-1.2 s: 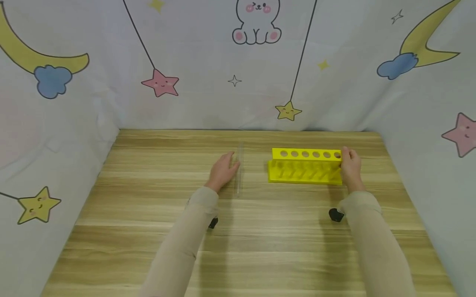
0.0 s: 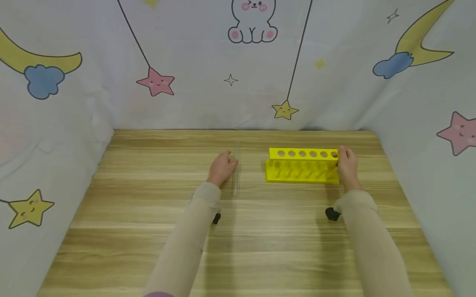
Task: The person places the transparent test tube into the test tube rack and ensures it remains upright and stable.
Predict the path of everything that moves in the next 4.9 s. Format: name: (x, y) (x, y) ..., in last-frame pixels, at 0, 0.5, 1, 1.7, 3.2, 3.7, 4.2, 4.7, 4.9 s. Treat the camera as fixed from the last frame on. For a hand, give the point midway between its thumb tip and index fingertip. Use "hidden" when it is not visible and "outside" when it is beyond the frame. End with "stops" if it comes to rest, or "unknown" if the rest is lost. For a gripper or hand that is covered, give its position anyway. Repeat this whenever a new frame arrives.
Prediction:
transparent test tube: (237, 168) (236, 169) (235, 170) (236, 169) (233, 167) (232, 163) (230, 159) (228, 156) (228, 155)
left hand: (231, 155) (232, 156) (234, 159) (234, 159) (231, 156) (230, 152) (228, 149) (226, 144) (226, 143)

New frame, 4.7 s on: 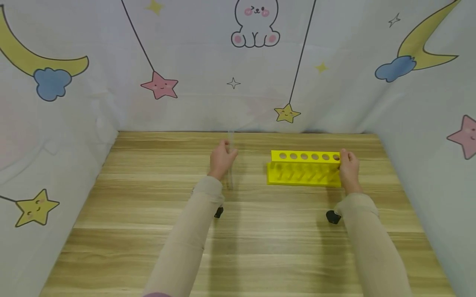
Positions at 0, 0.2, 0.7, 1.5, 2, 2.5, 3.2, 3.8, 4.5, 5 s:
transparent test tube: (231, 158) (230, 158) (230, 156) (232, 151) (233, 149) (234, 148) (238, 146) (239, 145) (243, 144) (244, 143)
left hand: (229, 146) (228, 145) (228, 144) (231, 142) (231, 141) (233, 140) (237, 139) (238, 139) (242, 138) (243, 136)

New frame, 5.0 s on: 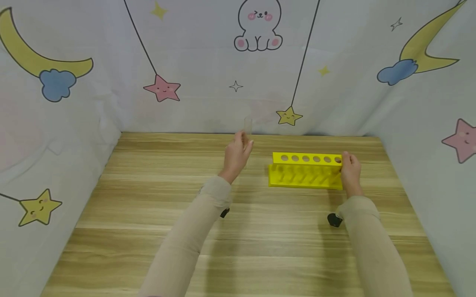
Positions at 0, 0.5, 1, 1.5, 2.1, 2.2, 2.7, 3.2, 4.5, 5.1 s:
transparent test tube: (246, 145) (248, 142) (252, 135) (254, 131) (261, 128) (262, 128) (268, 127) (275, 126) (290, 129) (290, 132)
left hand: (245, 138) (247, 135) (250, 129) (252, 126) (259, 124) (260, 123) (266, 123) (273, 122) (288, 126) (287, 129)

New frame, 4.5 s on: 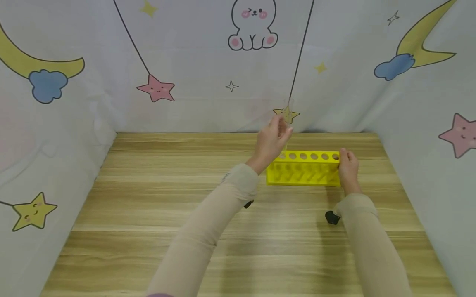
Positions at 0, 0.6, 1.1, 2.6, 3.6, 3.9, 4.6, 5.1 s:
transparent test tube: (286, 128) (287, 131) (286, 134) (286, 147) (285, 150) (285, 151) (283, 154) (284, 155)
left hand: (284, 124) (284, 128) (285, 130) (285, 140) (284, 142) (284, 144) stops

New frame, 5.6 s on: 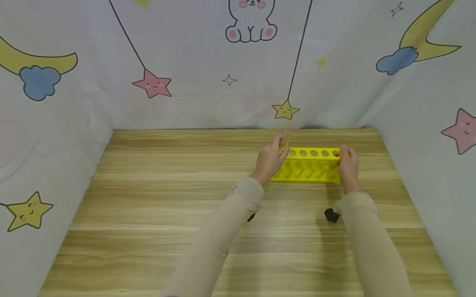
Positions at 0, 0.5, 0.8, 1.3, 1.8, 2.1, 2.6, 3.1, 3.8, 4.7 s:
left hand: (282, 144) (281, 143) (280, 143) (278, 145) (274, 148) (270, 149) (263, 151) (254, 151) (244, 153) (219, 157)
right hand: (335, 149) (335, 149) (334, 148) (335, 148) (335, 149) (335, 148) (334, 148) (334, 148) (337, 148) (344, 155)

